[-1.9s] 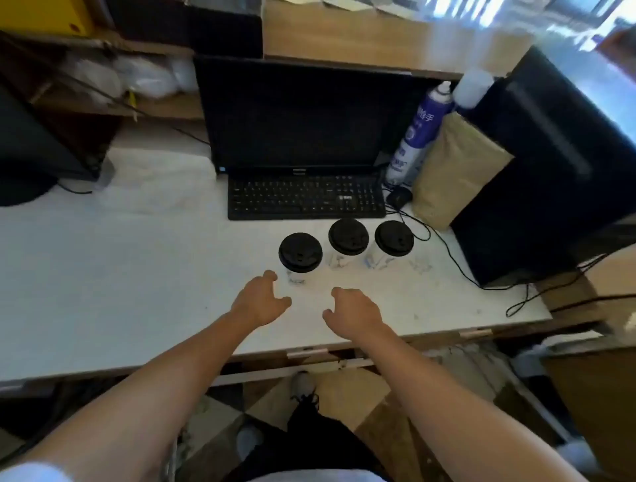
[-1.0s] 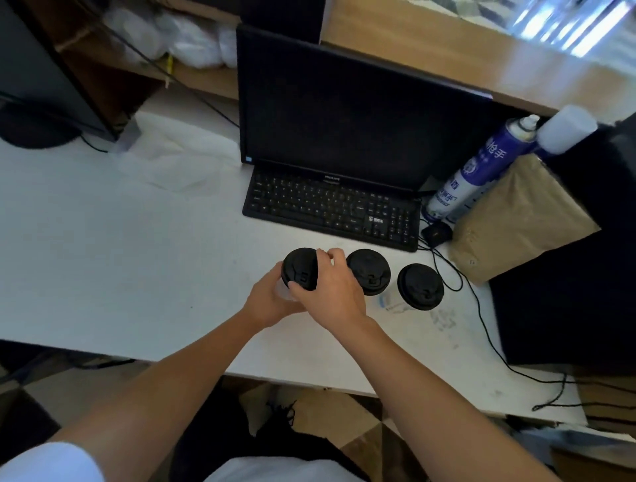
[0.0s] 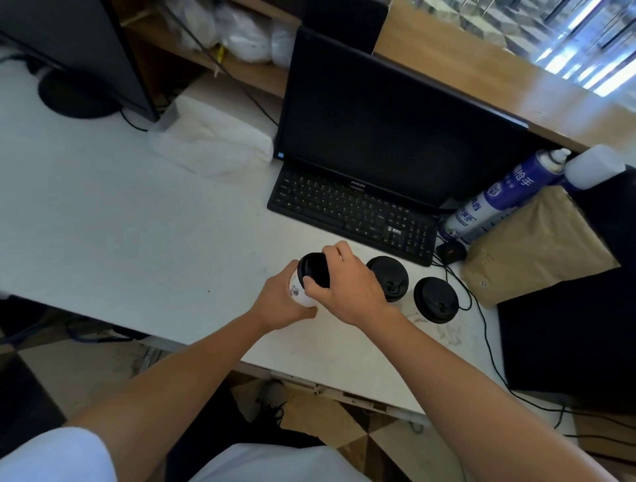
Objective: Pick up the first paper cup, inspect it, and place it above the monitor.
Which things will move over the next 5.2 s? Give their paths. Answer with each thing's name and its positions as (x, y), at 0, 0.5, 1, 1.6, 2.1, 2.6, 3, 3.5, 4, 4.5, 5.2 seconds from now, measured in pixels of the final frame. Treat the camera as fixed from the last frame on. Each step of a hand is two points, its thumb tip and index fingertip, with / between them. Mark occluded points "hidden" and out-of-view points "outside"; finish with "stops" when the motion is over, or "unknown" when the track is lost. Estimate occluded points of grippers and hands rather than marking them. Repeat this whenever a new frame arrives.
white paper cup with black lid: (310, 278) (308, 276) (308, 281) (297, 282) (296, 281) (297, 280) (295, 280) (290, 284) (289, 287) (289, 288) (295, 289)
left hand: (317, 311)/(312, 274) (323, 307)/(312, 270) (321, 314)/(313, 274) (279, 278)/(297, 268) (274, 264)/(292, 266) (272, 264)/(282, 257) (267, 269)/(274, 267) (266, 266)/(269, 272) (262, 270)/(267, 274) (270, 269)/(273, 279) (272, 273)/(283, 263)
right hand: (305, 276)/(325, 262) (305, 268)/(325, 262) (303, 279)/(316, 257) (306, 293)/(312, 271) (325, 272)/(310, 274) (327, 274)/(318, 282) (321, 278)/(307, 278) (322, 273)/(313, 290) (318, 278)/(308, 280) (313, 278)/(302, 278) (328, 278)/(310, 281)

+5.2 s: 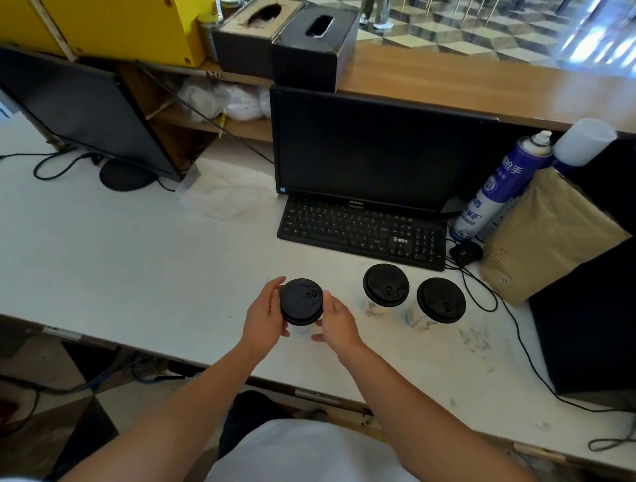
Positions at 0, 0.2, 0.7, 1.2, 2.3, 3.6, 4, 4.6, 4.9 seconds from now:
white paper cup with black lid: (301, 305) (302, 302) (289, 310) (293, 326) (308, 221) (310, 300) (313, 292) (313, 250) (328, 200)
left hand: (274, 290)/(285, 281) (277, 289)/(290, 279) (270, 276)/(280, 286) (283, 281)/(298, 297) (262, 342)/(241, 315) (264, 342)/(243, 314) (299, 331)/(289, 282) (316, 276)/(313, 243) (327, 230)/(325, 197)
right hand: (327, 290)/(315, 296) (327, 284)/(314, 292) (305, 306)/(305, 287) (288, 338)/(292, 301) (305, 248)/(270, 218) (296, 321)/(324, 279) (299, 310)/(327, 270) (310, 272)/(323, 235) (329, 221)/(333, 193)

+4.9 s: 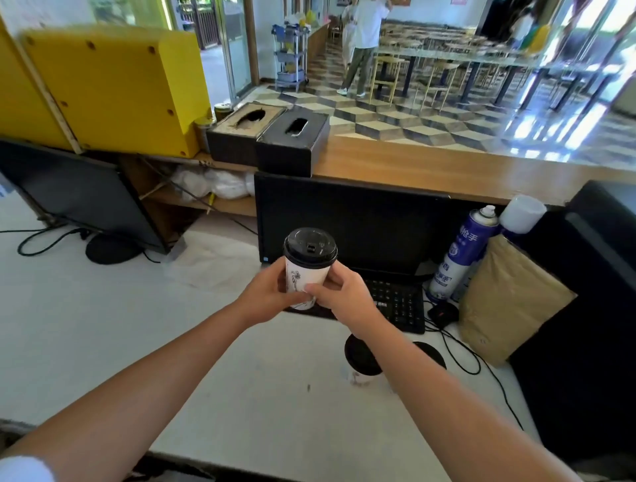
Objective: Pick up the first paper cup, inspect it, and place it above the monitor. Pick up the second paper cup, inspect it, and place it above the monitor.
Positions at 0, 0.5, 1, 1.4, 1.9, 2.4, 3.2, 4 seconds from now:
white paper cup with black lid: (308, 268) (350, 161) (356, 135) (354, 138) (355, 134) (352, 145) stops
white paper cup with black lid: (364, 359) (364, 359) (364, 359) (364, 359) (364, 359) (364, 359) (354, 356) (327, 387)
left hand: (307, 298)/(304, 266) (348, 187)/(346, 162) (348, 159)/(347, 142) (345, 160)/(345, 145) (345, 161)/(337, 149) (344, 212)/(341, 190) (342, 373)/(345, 343) (339, 379)/(339, 363)
right hand: (308, 289)/(311, 263) (352, 177)/(352, 159) (364, 152)/(359, 148) (363, 154)/(359, 152) (367, 157)/(376, 159) (378, 211)/(381, 204) (356, 350)/(370, 325) (332, 333)/(347, 353)

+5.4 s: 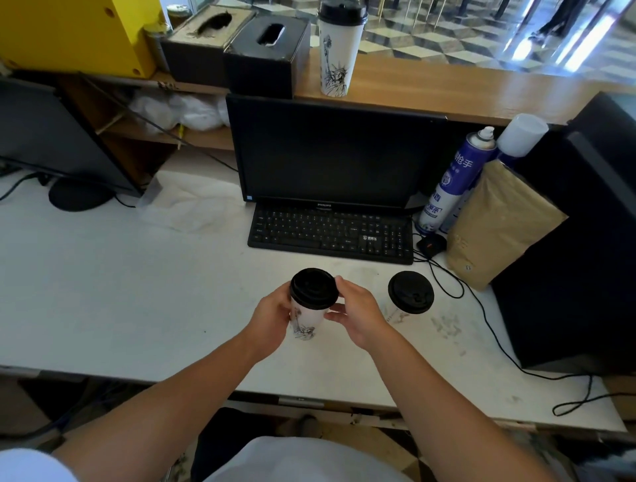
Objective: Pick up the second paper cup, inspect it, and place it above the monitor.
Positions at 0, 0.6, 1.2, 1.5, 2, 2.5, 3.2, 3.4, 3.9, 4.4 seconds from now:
white paper cup with black lid: (311, 301) (306, 304) (304, 306) (304, 303) (307, 307) (314, 304) (306, 305) (306, 304) (298, 303) (285, 326)
left hand: (300, 302)/(316, 285) (285, 285)/(303, 284) (284, 282)/(295, 279) (289, 285)/(300, 275) (279, 275)/(281, 287) (280, 274)/(287, 283) (275, 279)/(280, 282) (277, 278)/(280, 285) (270, 274)/(282, 284) (268, 289)/(281, 300)
right hand: (337, 280)/(321, 283) (329, 291)/(317, 291) (333, 283)/(322, 290) (335, 293)/(326, 295) (320, 297)/(313, 294) (324, 290)/(313, 297) (325, 300)/(321, 295) (323, 300)/(315, 297) (306, 293)/(304, 285) (261, 321)/(273, 290)

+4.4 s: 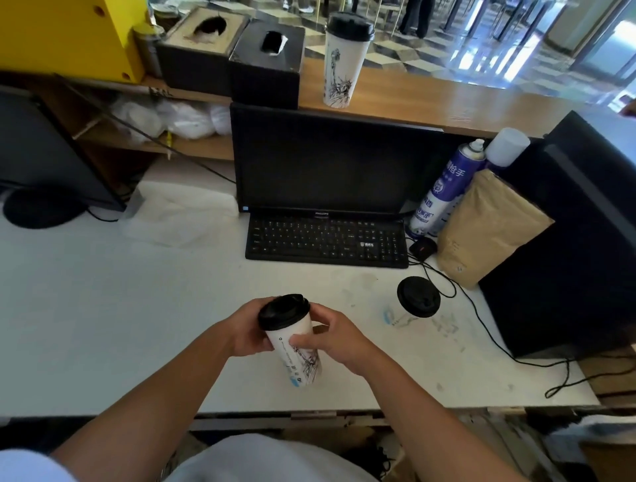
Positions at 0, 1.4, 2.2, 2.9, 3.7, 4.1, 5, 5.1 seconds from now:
white paper cup with black lid: (292, 339) (363, 254) (338, 270) (348, 283) (346, 294) (372, 253) (421, 77) (419, 74)
left hand: (283, 304)/(296, 315) (254, 345)/(217, 317) (254, 345)/(217, 316) (254, 344)/(216, 316) (336, 326)/(324, 279) (369, 279)/(361, 248) (420, 104)/(412, 70) (413, 102)/(406, 67)
right hand: (287, 339)/(291, 305) (354, 275)/(336, 232) (330, 294)/(317, 268) (329, 298)/(357, 266) (330, 306)/(357, 274) (363, 271)/(374, 243) (424, 92)/(420, 80) (422, 87)/(419, 75)

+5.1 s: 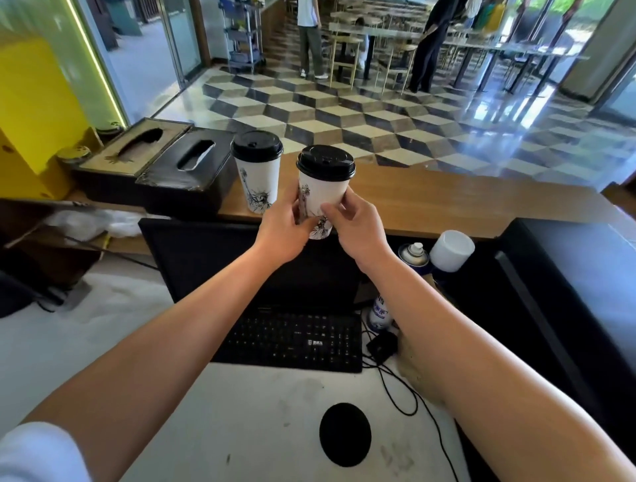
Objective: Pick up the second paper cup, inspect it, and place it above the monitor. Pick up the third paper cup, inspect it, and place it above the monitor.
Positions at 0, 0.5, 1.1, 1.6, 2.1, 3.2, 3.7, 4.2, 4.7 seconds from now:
white paper cup with black lid: (323, 191) (320, 181) (317, 176) stops
white paper cup with black lid: (345, 434) (345, 434) (345, 434) (345, 434) (345, 434) (329, 439) (333, 451) outside outside
left hand: (318, 219)/(311, 184) (312, 207)/(307, 175) (311, 204)/(307, 182) (309, 211)/(302, 198) (312, 325)/(326, 297) outside/(328, 415) outside/(333, 429) outside/(348, 478) outside
right hand: (325, 206)/(326, 191) (327, 199)/(327, 178) (325, 200)/(326, 183) (342, 206)/(347, 192) (345, 343)/(346, 330) (330, 429)/(343, 428) (336, 425)/(350, 435) (361, 433)/(343, 440) (335, 477)/(328, 446)

